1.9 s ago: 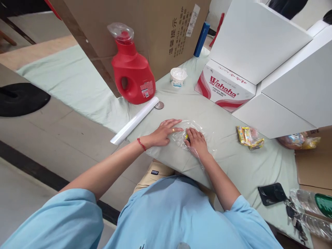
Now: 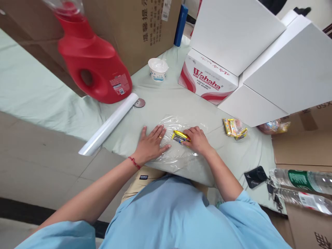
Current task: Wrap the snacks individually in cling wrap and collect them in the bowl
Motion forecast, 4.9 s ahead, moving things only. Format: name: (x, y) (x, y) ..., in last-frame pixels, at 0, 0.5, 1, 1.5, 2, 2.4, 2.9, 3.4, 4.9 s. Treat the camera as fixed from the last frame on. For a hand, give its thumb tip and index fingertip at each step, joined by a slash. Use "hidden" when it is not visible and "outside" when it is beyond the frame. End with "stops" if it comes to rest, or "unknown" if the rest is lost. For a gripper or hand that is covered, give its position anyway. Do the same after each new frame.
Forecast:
yellow snack bars: (181, 137) (183, 138) (197, 128) (198, 166) (208, 178) (182, 139) (182, 138) (178, 136) (181, 142)
clear cling wrap sheet: (179, 143) (179, 143) (178, 141) (182, 141) (183, 144) (179, 144) (177, 143) (177, 143) (175, 148)
left hand: (170, 144)/(168, 129) (169, 144)/(168, 129) (169, 144)/(168, 129) (169, 144)/(167, 128) (169, 144)/(167, 127) (169, 144)/(167, 128) (167, 141)/(166, 128) (167, 142)/(167, 128) (164, 139)/(166, 127)
right hand: (181, 142)/(182, 132) (187, 144)/(186, 136) (197, 135)/(197, 127) (201, 171)/(197, 161) (209, 184)/(203, 172) (185, 145)/(183, 137) (190, 160)/(187, 154) (177, 140)/(182, 133) (184, 170)/(184, 160)

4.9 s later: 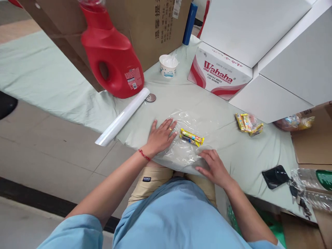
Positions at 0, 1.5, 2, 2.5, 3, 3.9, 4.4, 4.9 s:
yellow snack bars: (191, 138) (191, 138) (194, 135) (191, 134) (188, 132) (194, 135) stops
clear cling wrap sheet: (187, 142) (193, 130) (194, 128) (191, 132) (193, 133) (200, 137) stops
left hand: (176, 132)/(177, 121) (162, 119)/(164, 115) (193, 140)/(197, 134) (186, 139)/(193, 138) (181, 129)/(176, 125) (196, 144)/(197, 133) stops
right hand: (198, 165)/(197, 154) (211, 116)/(210, 116) (196, 116)/(196, 116) (198, 141)/(190, 136) (192, 141)/(187, 132) (215, 139)/(216, 130) (222, 150)/(218, 149) (215, 141)/(215, 143)

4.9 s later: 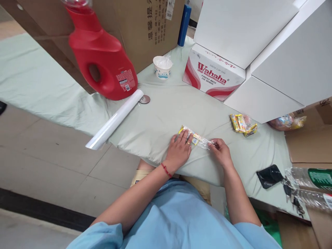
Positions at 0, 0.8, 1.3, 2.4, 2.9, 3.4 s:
yellow snack bars: (190, 136) (180, 129) (185, 126) (257, 117) (244, 121) (244, 119)
clear cling wrap sheet: (196, 139) (181, 129) (186, 126) (257, 117) (244, 121) (245, 119)
left hand: (190, 146)/(193, 134) (178, 147)/(185, 146) (170, 146)/(173, 144) (170, 150)/(173, 147) (167, 145)/(172, 143) (166, 81)/(161, 69)
right hand: (209, 143)/(210, 144) (182, 131)/(180, 128) (187, 129)/(184, 127) (261, 116)/(263, 117) (241, 129)/(238, 128) (227, 143)/(224, 139)

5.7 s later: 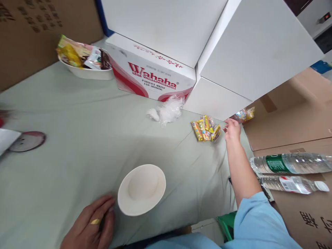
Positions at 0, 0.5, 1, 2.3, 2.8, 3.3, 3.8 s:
right hand: (226, 119)/(228, 120) (236, 114)/(238, 114) (236, 110)/(234, 110) unknown

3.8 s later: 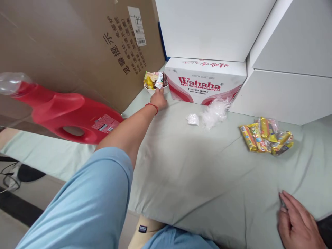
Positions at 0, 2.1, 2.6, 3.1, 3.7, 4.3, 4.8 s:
white square bowl: (156, 86) hidden outside outside outside stops
bunch of assorted snack packets: (155, 80) (176, 117) stops
wrapped yellow snack bundle: (282, 143) (282, 143) (282, 143) (282, 143) (284, 145) outside (305, 154)
right hand: (281, 211)/(280, 191) (283, 206)/(276, 193) outside outside (287, 149)/(280, 137) outside (293, 152)/(300, 155)

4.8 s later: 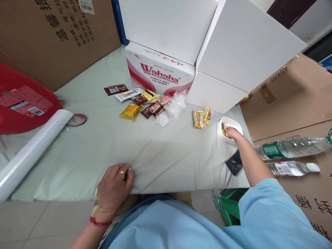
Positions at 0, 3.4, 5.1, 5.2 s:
yellow snack bars: (207, 115) (228, 130) hidden hidden
clear cling wrap sheet: (208, 115) (228, 130) hidden hidden
wrapped yellow snack bundle: (198, 119) (198, 119) (228, 124) (228, 123)
right hand: (220, 129)/(223, 131) (230, 131)/(233, 128) (232, 121)/(228, 120) (231, 121)/(228, 119)

